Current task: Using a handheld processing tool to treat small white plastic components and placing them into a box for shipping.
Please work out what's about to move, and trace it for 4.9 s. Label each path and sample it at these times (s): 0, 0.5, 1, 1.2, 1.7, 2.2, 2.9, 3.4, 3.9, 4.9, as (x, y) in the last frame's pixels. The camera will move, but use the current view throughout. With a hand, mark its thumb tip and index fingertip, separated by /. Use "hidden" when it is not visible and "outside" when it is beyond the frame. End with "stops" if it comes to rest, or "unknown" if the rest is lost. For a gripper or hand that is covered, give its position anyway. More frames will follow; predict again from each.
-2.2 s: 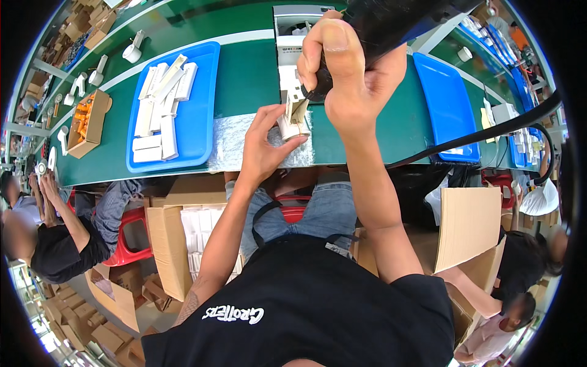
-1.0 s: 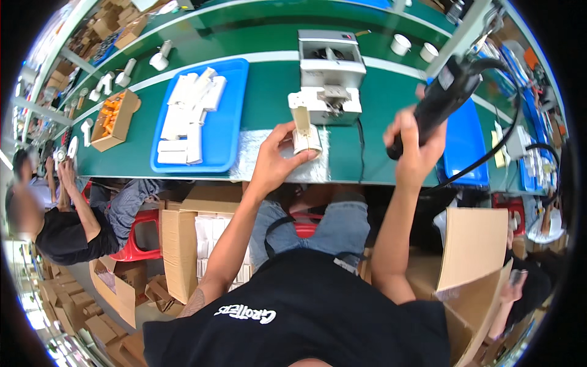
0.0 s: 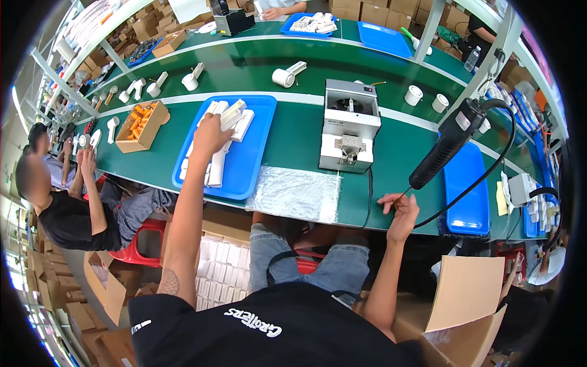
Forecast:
black electric screwdriver: (449, 142) (425, 116) stops
white rectangular fan handle: hidden (275, 170) (293, 175) (295, 166) (285, 166) (298, 168) (335, 172) (339, 179) (338, 180) (336, 164)
white cylindrical fan head: hidden (350, 84) (356, 89) (410, 104) (365, 225) (324, 226) (321, 190) (322, 192) (323, 192) (326, 189)
left hand: (231, 130)/(220, 121) (282, 181)/(279, 172) (297, 183)/(290, 168) (296, 178)/(295, 162) (294, 170)/(295, 167) (308, 169)/(306, 169) (341, 194)/(327, 166) (332, 207)/(327, 174) (330, 207)/(328, 176) (330, 195)/(324, 171)
right hand: (408, 195)/(391, 193) (379, 113)/(380, 110) (362, 97)/(365, 90) (413, 108)/(410, 105) (368, 222)/(367, 205) (317, 219)/(314, 209) (331, 186)/(339, 163) (336, 189)/(340, 169) (336, 191)/(339, 172) (343, 208)/(349, 203)

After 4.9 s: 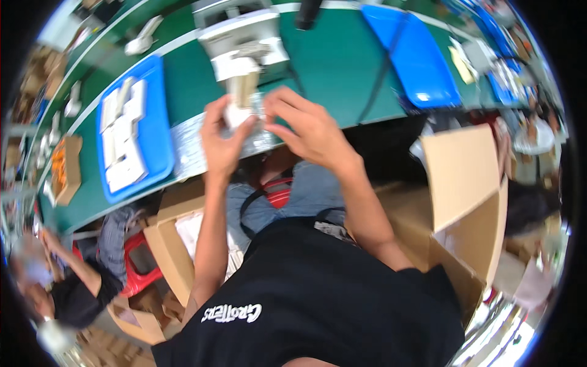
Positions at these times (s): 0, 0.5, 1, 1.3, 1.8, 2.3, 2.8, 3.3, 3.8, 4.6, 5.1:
black electric screwdriver: (309, 11) (309, 11) outside outside outside outside outside outside outside outside outside
white rectangular fan handle: (243, 83) (249, 104) (233, 112) (246, 108) (217, 98) stops
white cylindrical fan head: (238, 116) (226, 133) (227, 131) (227, 128) (218, 124) stops
left hand: (253, 120)/(234, 98) (260, 127)/(245, 101) (256, 127)/(240, 108) (257, 137)/(241, 106) (244, 127)/(221, 99) stops
right hand: (271, 127)/(275, 118) outside outside outside outside outside (213, 12)/outside outside outside (187, 32)/(185, 6) outside

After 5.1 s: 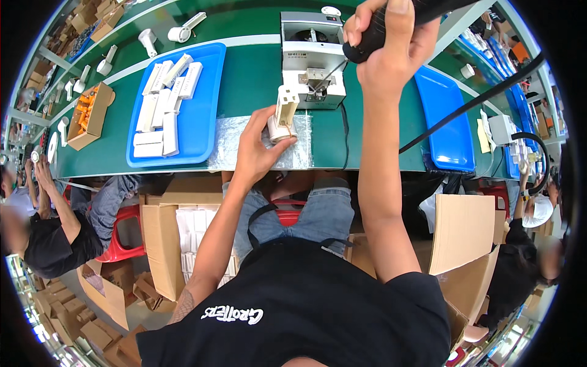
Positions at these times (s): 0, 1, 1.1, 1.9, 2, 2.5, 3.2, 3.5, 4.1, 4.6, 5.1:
black electric screwdriver: (408, 15) (371, 29) (366, 30) (446, 59) (449, 54) (432, 56) (404, 30) stops
white rectangular fan handle: (286, 106) (287, 105) (285, 107) (234, 63) (234, 18) outside stops
white cylindrical fan head: (281, 130) (282, 129) (281, 130) (253, 99) (244, 59) (216, 13) stops
white cylindrical fan head: hidden hidden hidden (361, 11) (361, 11) (361, 11) (361, 11) (361, 11) outside (429, 44) (285, 130)
left hand: (292, 141)/(280, 109) (295, 141)/(279, 108) (295, 142)/(279, 109) (267, 108)/(244, 79) (253, 58)/(236, 41) (232, 15)/(221, 19) (266, 140)/(265, 136) (266, 141)/(264, 139) (265, 140)/(263, 138) (259, 142)/(257, 138) (300, 152)/(288, 106)
right hand: outside (327, 46)/(329, 2) (319, 39)/(323, 6) (382, 108)/(383, 99) (379, 112)/(376, 110) (366, 114)/(363, 115) (374, 62)/(366, 62) (335, 32)/(335, 26) (339, 15)/(349, 6) (390, 57)/(411, 52) (322, 147)/(314, 128)

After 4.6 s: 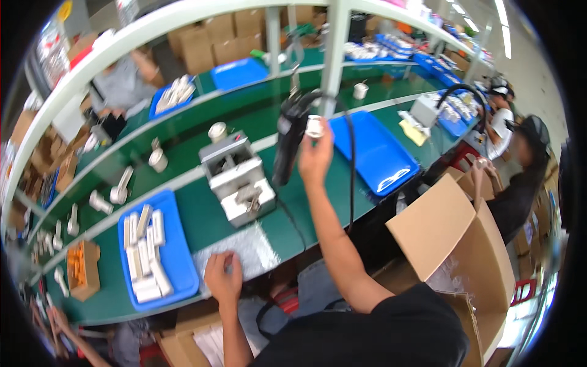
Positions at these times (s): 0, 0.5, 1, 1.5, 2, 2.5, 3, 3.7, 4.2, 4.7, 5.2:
black electric screwdriver: (290, 138) (290, 138) (290, 138) (290, 138) (290, 138) (290, 138) (290, 138) (290, 138) (290, 138) (290, 138) (306, 114)
white cylindrical fan head: (315, 127) (241, 252) (241, 261) (247, 253) (240, 250) (250, 257) (244, 253) (242, 254) (259, 250) (276, 253) (263, 246)
white rectangular fan handle: (161, 278) (161, 278) (161, 278) (181, 262) (211, 236) (282, 210) (260, 225) (248, 221) (246, 225) (233, 232) (252, 230)
left hand: (235, 256)/(233, 254) (269, 253)/(244, 222) (272, 250)/(259, 229) (264, 254)/(260, 242) (258, 249)/(255, 241) (259, 242)/(259, 236) (268, 250)/(245, 225) (265, 246)/(246, 228) (253, 251)/(239, 234) (245, 243)/(236, 231) (266, 252)/(248, 234)
right hand: (306, 135)/(320, 120) (284, 242)/(269, 232) (179, 275)/(159, 272) (162, 271)/(154, 255) (221, 252)/(209, 225) (285, 217)/(287, 194) (268, 234)/(260, 212) (275, 230)/(264, 218) (254, 245)/(256, 241) (261, 252)/(263, 251) (287, 142)/(299, 122)

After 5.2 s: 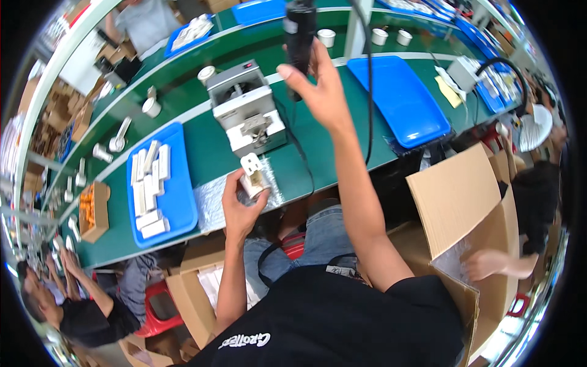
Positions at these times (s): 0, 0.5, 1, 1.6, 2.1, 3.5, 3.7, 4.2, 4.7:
black electric screwdriver: (300, 37) (270, 50) (217, 81) (191, 141) (218, 119) (184, 140) (204, 109) (212, 96) (237, 70)
white rectangular fan handle: (252, 169) (256, 166) (254, 166) (257, 161) (258, 160) (251, 156) (250, 157) (248, 159) (246, 161)
right hand: (284, 71)/(300, 52) (267, 49)/(267, 27) (215, 59)/(218, 42) (236, 122)/(220, 85) (244, 111)/(241, 75) (214, 113)/(215, 118) (187, 134)/(195, 99) (191, 136)/(201, 93) (242, 36)/(247, 23)

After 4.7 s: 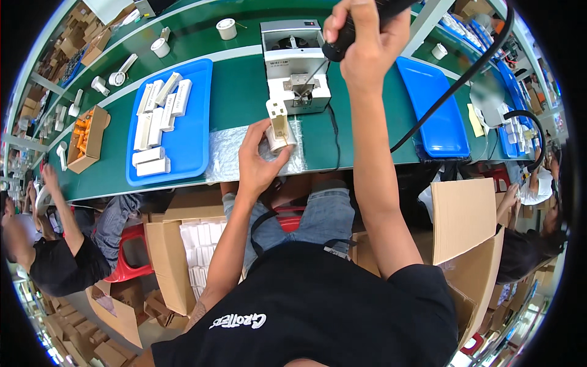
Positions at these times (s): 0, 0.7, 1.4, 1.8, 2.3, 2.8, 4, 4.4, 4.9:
black electric screwdriver: (367, 18) (400, 45) (376, 35) (370, 36) (401, 50) (407, 48) (319, 1) stops
white cylindrical fan head: (281, 139) (282, 139) (285, 138) (283, 136) (258, 136) (180, 51) (167, 52) stops
white rectangular fan handle: (278, 117) (284, 118) (283, 115) (287, 113) (258, 101) (183, 31) (174, 37) stops
white cylindrical fan head: (227, 28) (227, 28) (227, 28) (227, 28) (227, 28) (227, 28) (200, 209) (239, 234) (260, 166)
white rectangular fan handle: (149, 156) (149, 156) (149, 156) (149, 156) (149, 156) (149, 156) (149, 156) (149, 156) (248, 91)
left hand: (289, 148)/(275, 123) (292, 147)/(277, 119) (292, 148)/(277, 120) (292, 146)/(280, 116) (267, 143)/(247, 110) (176, 40)/(169, 49) (175, 200)/(200, 185) (226, 240)/(236, 240) (259, 167)/(269, 168)
right hand: outside (363, 47)/(349, 37) (312, 59)/(306, 14) (304, 39)/(323, 18) (361, 114)/(360, 109) (348, 129)/(345, 132) (234, 146)/(231, 139) (168, 166)/(163, 144) (261, 113)/(256, 88)

